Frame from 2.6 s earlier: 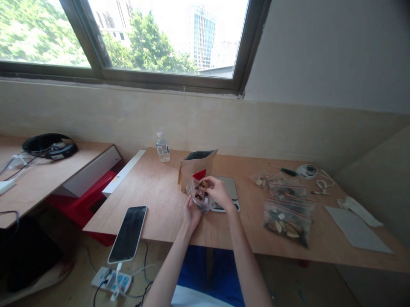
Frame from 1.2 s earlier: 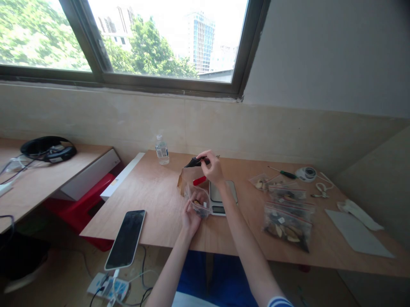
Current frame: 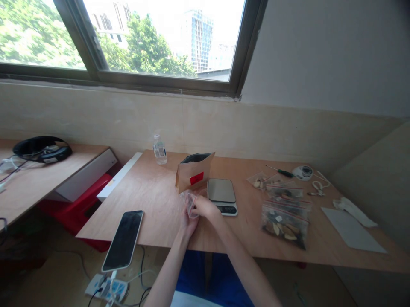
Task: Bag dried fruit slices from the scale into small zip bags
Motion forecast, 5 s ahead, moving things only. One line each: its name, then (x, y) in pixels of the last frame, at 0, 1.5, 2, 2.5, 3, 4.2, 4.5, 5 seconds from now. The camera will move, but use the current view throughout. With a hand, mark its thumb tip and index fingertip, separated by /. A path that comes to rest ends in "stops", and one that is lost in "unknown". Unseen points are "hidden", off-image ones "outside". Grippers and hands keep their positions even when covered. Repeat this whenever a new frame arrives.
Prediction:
dark dried fruit slices: hidden hidden (195, 204) (193, 208) (198, 201) (197, 203) (196, 205) (194, 179)
right hand: (192, 212)/(186, 203) (196, 208)/(192, 207) (191, 212)/(190, 203) (195, 212)/(189, 209) (198, 198)/(193, 198) (198, 204)/(194, 203) (193, 209)/(190, 208) (194, 180)/(193, 177)

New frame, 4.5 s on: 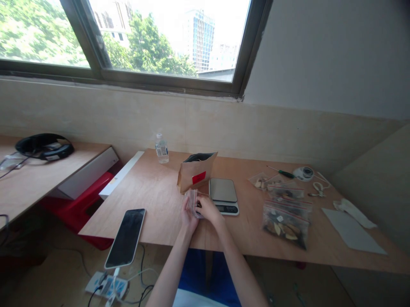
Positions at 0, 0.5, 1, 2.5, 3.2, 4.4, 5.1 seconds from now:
small clear zip bag: (193, 204) (197, 199) (197, 199) (202, 198) (198, 199) (197, 197) (201, 213)
dark dried fruit slices: (198, 204) (197, 178) (201, 157) hidden hidden hidden hidden
left hand: (189, 198)/(192, 191) (187, 198)/(190, 190) (188, 197)/(190, 189) (186, 195)/(192, 187) (190, 205)/(190, 202) (188, 206)/(187, 201) (194, 208)/(195, 208)
right hand: (196, 208)/(193, 207) (197, 179)/(196, 176) (197, 158)/(195, 154) (200, 207)/(198, 206) (198, 202)/(200, 202) (200, 188)/(204, 182) (203, 205)/(200, 206)

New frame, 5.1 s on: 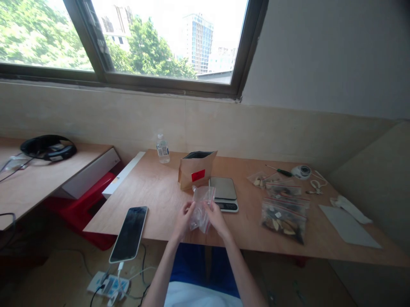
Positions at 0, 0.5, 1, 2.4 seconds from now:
clear plastic zip bag: (284, 214) (284, 214) (283, 218) (197, 208)
left hand: (195, 204)/(195, 204) (192, 199)/(188, 196) (206, 211)/(205, 201) (206, 198)/(210, 204)
right hand: (203, 201)/(200, 203) (246, 199)/(241, 195) (280, 211)/(280, 213) (210, 200)/(207, 202)

